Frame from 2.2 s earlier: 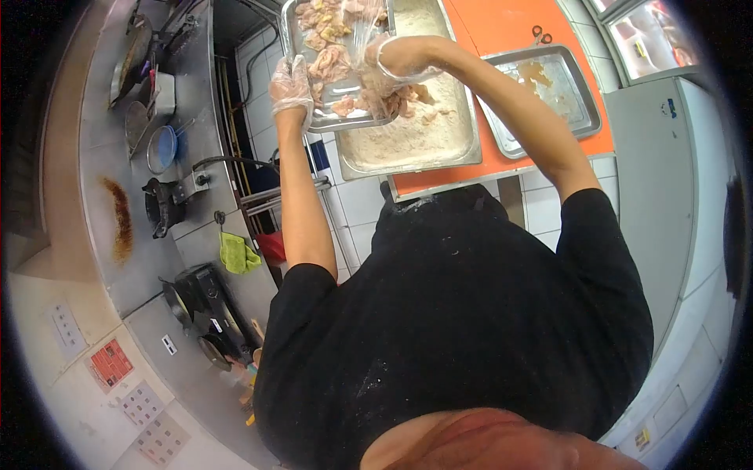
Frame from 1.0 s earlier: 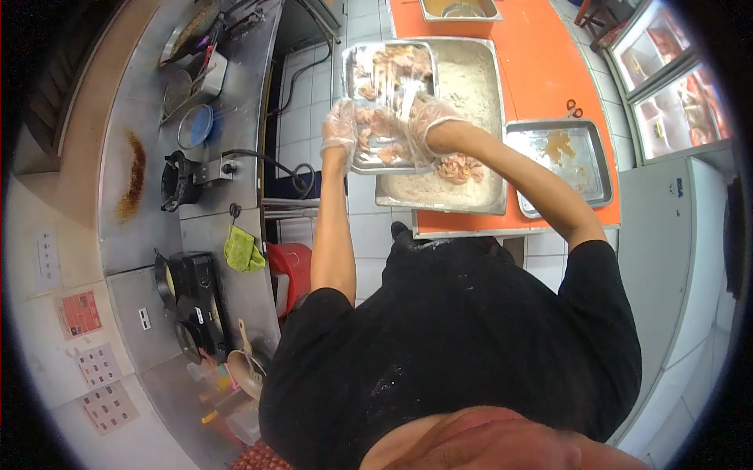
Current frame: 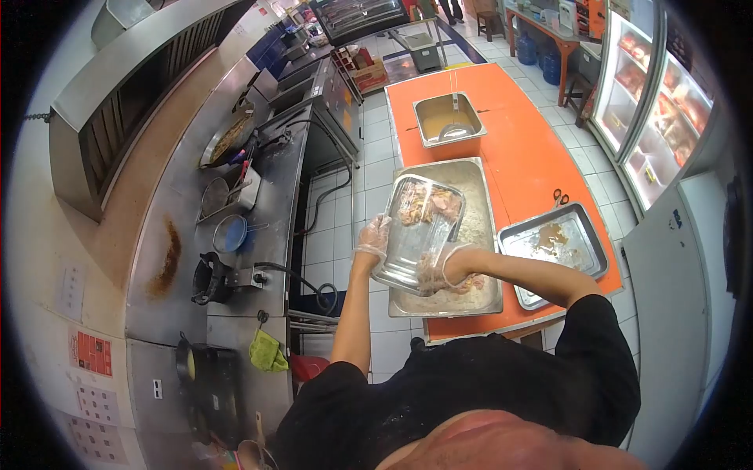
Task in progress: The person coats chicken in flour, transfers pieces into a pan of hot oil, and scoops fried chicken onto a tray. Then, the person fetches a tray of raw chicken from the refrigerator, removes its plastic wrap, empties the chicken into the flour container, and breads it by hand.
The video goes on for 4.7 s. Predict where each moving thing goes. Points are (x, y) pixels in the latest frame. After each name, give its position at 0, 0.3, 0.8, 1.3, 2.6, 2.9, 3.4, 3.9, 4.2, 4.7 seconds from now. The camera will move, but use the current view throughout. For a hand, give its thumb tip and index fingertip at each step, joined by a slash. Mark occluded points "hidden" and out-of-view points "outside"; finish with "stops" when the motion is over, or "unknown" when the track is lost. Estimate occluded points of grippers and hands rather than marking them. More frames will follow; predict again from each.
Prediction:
small steel tray with plastic wrap: (419, 234) (414, 233) (372, 248) (349, 283) (353, 279) (358, 276) (358, 275) (367, 269) (379, 270) (392, 267)
raw chicken pieces: (427, 209) (420, 210) (448, 269) (449, 267) (433, 285) (432, 283) (428, 283) (352, 244) (362, 240) (370, 244)
left hand: (386, 220)/(385, 219) (382, 223)/(378, 222) (341, 257)/(345, 260) (323, 296)/(324, 294) (323, 291)/(325, 289) (325, 288)/(327, 287) (327, 284)/(326, 284) (338, 278)/(339, 282) (347, 276)/(348, 282) (358, 272)/(359, 275)
right hand: (429, 289)/(424, 279) (434, 287)/(433, 277) (442, 268)/(438, 257) (432, 268)/(440, 263) (426, 279)/(443, 265) (422, 276)/(422, 278) (417, 259)/(419, 249) (389, 268)/(387, 259) (387, 277)/(371, 249) (373, 266)/(372, 223)

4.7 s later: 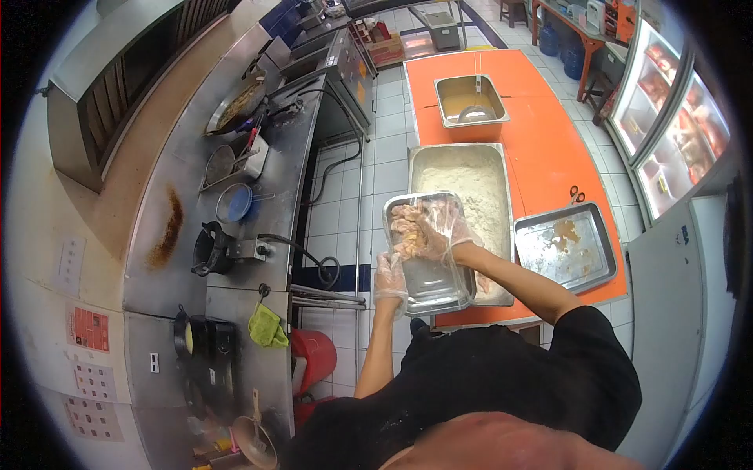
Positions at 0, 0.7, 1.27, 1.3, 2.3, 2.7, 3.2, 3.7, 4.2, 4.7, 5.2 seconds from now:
small steel tray with plastic wrap: (429, 253) (442, 250) (436, 251) (434, 250) (423, 209) (439, 213) (406, 194) (396, 199) (352, 268) (353, 296) (562, 305)
raw chicken pieces: (414, 230) (436, 247) (441, 261) (438, 262) (448, 271) (456, 278) (448, 266) (441, 272) (441, 273) (453, 264) (453, 264)
left hand: (397, 256)/(394, 258) (411, 244)/(404, 243) (403, 243)/(397, 241) (402, 242)/(396, 240) (391, 203)/(382, 203) (406, 205)/(398, 208) (382, 190)/(371, 194) (367, 199)/(362, 206) (320, 287)/(324, 284) (328, 317)/(329, 307) (552, 326)/(550, 326)
right hand: (415, 252)/(417, 208) (427, 269)/(412, 234) (436, 290)/(429, 276) (438, 292)/(429, 278) (431, 263)/(416, 250) (444, 263)/(436, 256) (457, 263)/(456, 253) (437, 250)/(432, 240) (445, 270)/(444, 258) (478, 251)/(470, 251) (633, 400)/(630, 397)

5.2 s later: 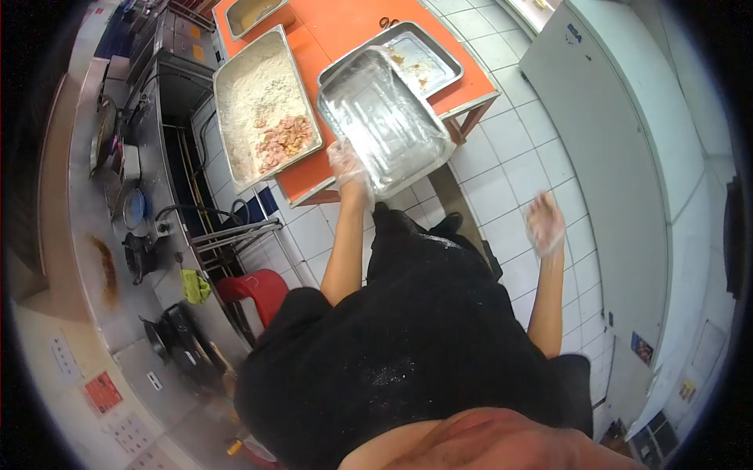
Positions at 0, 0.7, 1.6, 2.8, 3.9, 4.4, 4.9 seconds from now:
small steel tray with plastic wrap: (384, 121) (395, 79) stops
raw chicken pieces: (284, 140) (284, 140) (290, 144) (284, 140) (286, 148) (291, 149) (299, 143)
left hand: (348, 141)/(353, 142) (284, 131)/(283, 129) (251, 160)/(247, 158) (245, 161)/(238, 157) (245, 159)/(237, 154) (244, 160)/(237, 155) (257, 146)/(253, 145)
right hand: (549, 199)/(544, 196) (549, 207)/(544, 205) (281, 138)/(276, 132) (260, 128)/(255, 123) (264, 145)/(259, 129) (244, 147)/(242, 137) (262, 130)/(271, 121)

